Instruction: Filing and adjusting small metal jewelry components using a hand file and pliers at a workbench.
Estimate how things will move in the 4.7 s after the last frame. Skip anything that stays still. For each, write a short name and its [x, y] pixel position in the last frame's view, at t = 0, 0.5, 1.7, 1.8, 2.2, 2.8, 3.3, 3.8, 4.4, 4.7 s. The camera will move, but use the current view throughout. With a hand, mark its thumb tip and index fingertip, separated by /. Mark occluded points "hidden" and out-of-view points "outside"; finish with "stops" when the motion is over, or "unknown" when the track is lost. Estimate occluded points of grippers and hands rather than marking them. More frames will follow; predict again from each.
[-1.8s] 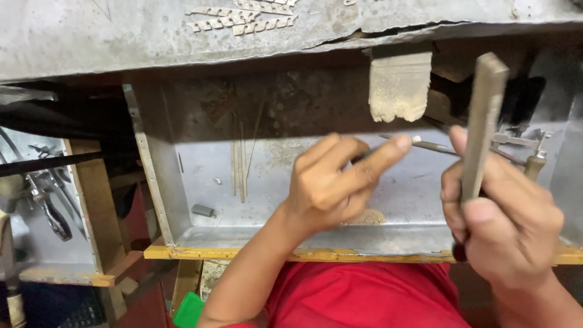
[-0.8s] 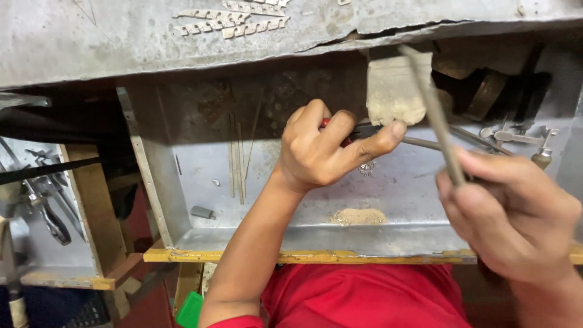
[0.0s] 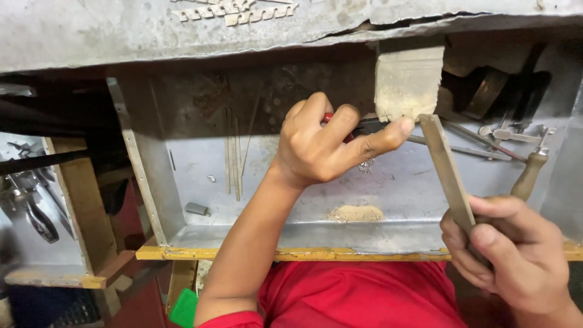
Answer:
large flat hand file: [456, 196] [469, 162] [472, 141] [474, 168] [429, 132] [437, 144] [457, 196] [483, 172] [459, 152] [500, 175]
red-handled pliers: [359, 128] [359, 127] [359, 129] [359, 129] [360, 131] [360, 131] [362, 126] [367, 131] [344, 148] [248, 180]
small silver jewelry piece: [414, 123] hidden [415, 119] [415, 119] hidden hidden hidden hidden hidden [252, 173]
left hand: [397, 125]/[412, 127] [390, 120]/[411, 125] [363, 117]/[401, 117] [362, 118]/[401, 119] [363, 124]/[401, 117] [358, 129]/[401, 121] [392, 121]/[408, 128] [382, 129]/[407, 127] [361, 153]/[386, 144] [257, 168]/[247, 173]
right hand: [481, 236]/[474, 197] [492, 201]/[488, 157] [488, 183]/[486, 135] [499, 211]/[490, 168] [438, 170]/[435, 141] [443, 182]/[445, 154] [471, 234]/[463, 200] [486, 215]/[483, 175] [455, 185]/[469, 157] [523, 219]/[513, 176]

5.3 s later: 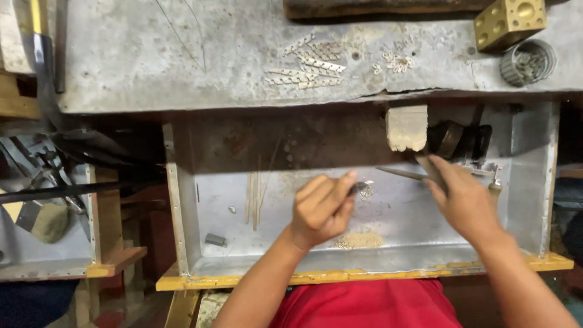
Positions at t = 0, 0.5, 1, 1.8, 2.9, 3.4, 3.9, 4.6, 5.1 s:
large flat hand file: [434, 173] [445, 169] [445, 169] [445, 169] [445, 169] [445, 169] [445, 169] [434, 179] [441, 189]
red-handled pliers: [353, 190] [382, 201] [345, 177] [315, 166] [412, 198] [405, 212] [409, 217] [393, 200] [371, 170]
small silver jewelry piece: [370, 183] [393, 194] hidden hidden hidden hidden hidden hidden hidden
small silver jewelry piece: hidden hidden hidden hidden [428, 192] [424, 198] [430, 205] [418, 181] [406, 152]
left hand: [353, 195]/[354, 173] [382, 207]/[387, 190] [345, 180]/[356, 157] [329, 163]/[326, 163] [385, 206]/[410, 185] [383, 223]/[411, 193] [383, 229]/[417, 196] [394, 200]/[411, 183] [382, 171]/[400, 156]
right hand: [429, 184]/[434, 157] [399, 203]/[396, 196] [436, 91]/[446, 86] [385, 189]/[386, 187] [434, 192]/[429, 193] [428, 202]/[417, 194] [428, 211]/[423, 202] [431, 205]/[444, 182] [445, 206]/[446, 175]

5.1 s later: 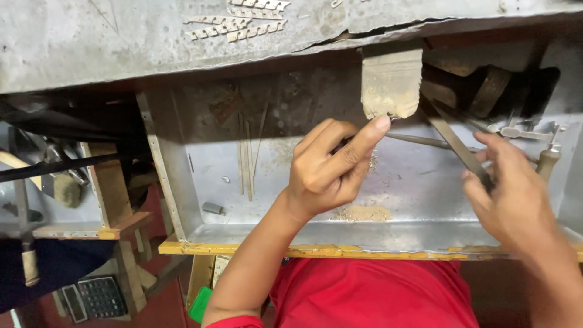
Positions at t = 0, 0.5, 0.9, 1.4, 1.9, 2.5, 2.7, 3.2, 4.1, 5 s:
large flat hand file: [467, 157] [474, 180] [444, 184] [453, 171] [421, 125] [409, 131] [456, 187] [453, 145] [442, 164] [426, 145]
red-handled pliers: [346, 143] [355, 129] [349, 130] [347, 128] [350, 127] stops
left hand: [363, 143]/[381, 123] [367, 127]/[388, 119] [358, 124]/[394, 124] [371, 123]/[391, 125] [376, 122]/[391, 122] [369, 121]/[389, 123] [377, 122]/[392, 126] [374, 121]/[394, 123] [374, 128]/[395, 124] [368, 125]/[391, 121]
right hand: [470, 178]/[477, 138] [482, 237]/[489, 189] [470, 233]/[461, 199] [480, 213]/[456, 172] [450, 175]/[441, 137] [437, 175]/[428, 139] [487, 234]/[468, 191] [480, 202]/[472, 158] [464, 206]/[456, 170] [453, 196]/[446, 159]

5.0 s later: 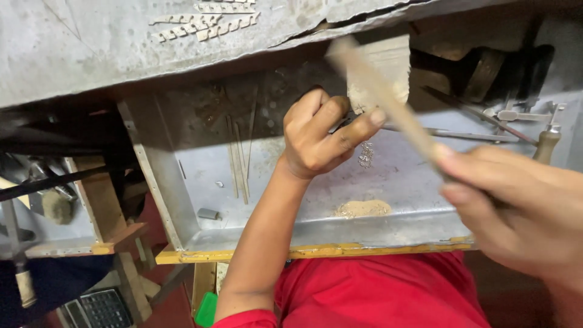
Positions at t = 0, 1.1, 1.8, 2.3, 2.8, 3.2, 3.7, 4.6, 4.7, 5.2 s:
large flat hand file: [419, 137] [391, 124] [384, 121] [523, 132] [515, 129] [456, 138] [444, 180] [446, 177] [432, 148] [443, 188]
red-handled pliers: [343, 123] [346, 123] [342, 125] [379, 196] [378, 198] [354, 139] [354, 130] stops
small silver jewelry piece: hidden hidden hidden [435, 169] [431, 172] [405, 114] stops
left hand: [359, 119]/[381, 114] [362, 113]/[378, 124] [358, 125]/[373, 115] [398, 199]/[412, 168] [394, 201]/[409, 171] [359, 140]/[391, 122] [376, 118]/[398, 117] [372, 113]/[397, 118] [370, 113]/[396, 118] [386, 119]/[397, 117]
right hand: [451, 188]/[441, 150] [422, 168]/[411, 137] [418, 169]/[420, 123] [439, 169]/[430, 159] [432, 170]/[432, 160] [476, 189]/[478, 127] [476, 225]/[461, 189] [476, 230]/[463, 182] [453, 184]/[452, 151] [470, 242]/[462, 199]

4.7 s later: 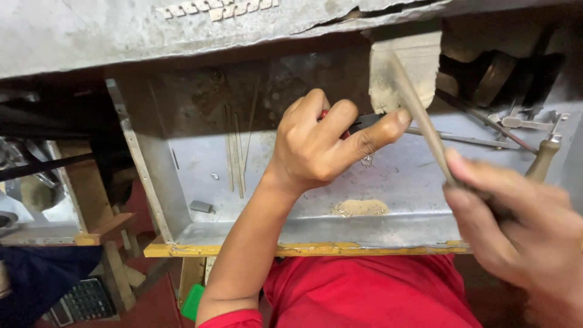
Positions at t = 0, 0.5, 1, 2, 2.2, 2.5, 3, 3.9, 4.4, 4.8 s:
large flat hand file: [437, 150] [446, 192] [559, 151] [508, 131] [462, 173] [451, 170] [463, 180] [436, 140] [549, 147] [543, 152]
red-handled pliers: [357, 125] [358, 126] [370, 148] [367, 151] [362, 130] [363, 128] [361, 125] [357, 127] [398, 186] [383, 198]
small silver jewelry piece: [415, 112] [415, 112] [421, 120] [427, 128] [415, 111] [421, 114] [420, 111] [431, 146] [438, 168] [439, 175]
left hand: [378, 111]/[406, 118] [393, 118]/[407, 117] [360, 144]/[401, 127] [372, 147]/[412, 135] [359, 125]/[406, 116] [392, 116]/[413, 119] [391, 111]/[411, 118] [383, 117]/[408, 115] [384, 179]/[418, 170] [401, 203]/[420, 172]
right hand: [455, 188]/[457, 155] [470, 247]/[466, 205] [479, 147]/[487, 119] [490, 191]/[482, 112] [482, 230]/[479, 177] [472, 221]/[467, 175] [494, 237]/[484, 191] [449, 181]/[451, 142] [447, 169]/[448, 148] [441, 181]/[443, 158]

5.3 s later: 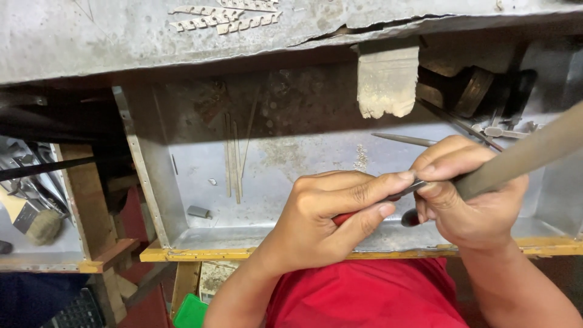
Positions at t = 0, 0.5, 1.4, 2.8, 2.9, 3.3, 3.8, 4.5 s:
large flat hand file: [510, 164] [509, 172] [440, 181] [454, 178] [448, 192] [423, 129] [402, 132] [406, 139]
red-handled pliers: [373, 202] [376, 206] [357, 133] [350, 130] stops
small silver jewelry piece: [421, 182] [421, 184] [397, 122] [398, 124] [400, 124] hidden hidden hidden
left hand: [389, 207]/[405, 180] [391, 208]/[406, 180] [365, 140]/[388, 126] [381, 127]/[391, 129] [383, 128]/[394, 129] [365, 122]/[389, 124] [364, 129]/[385, 129] [364, 128]/[384, 126]
right hand: [425, 185]/[430, 175] [420, 191]/[431, 179] [459, 229]/[450, 186] [473, 224]/[462, 171] [471, 234]/[462, 188] [447, 175]/[445, 131] [423, 168]/[417, 134] [429, 176]/[424, 136]

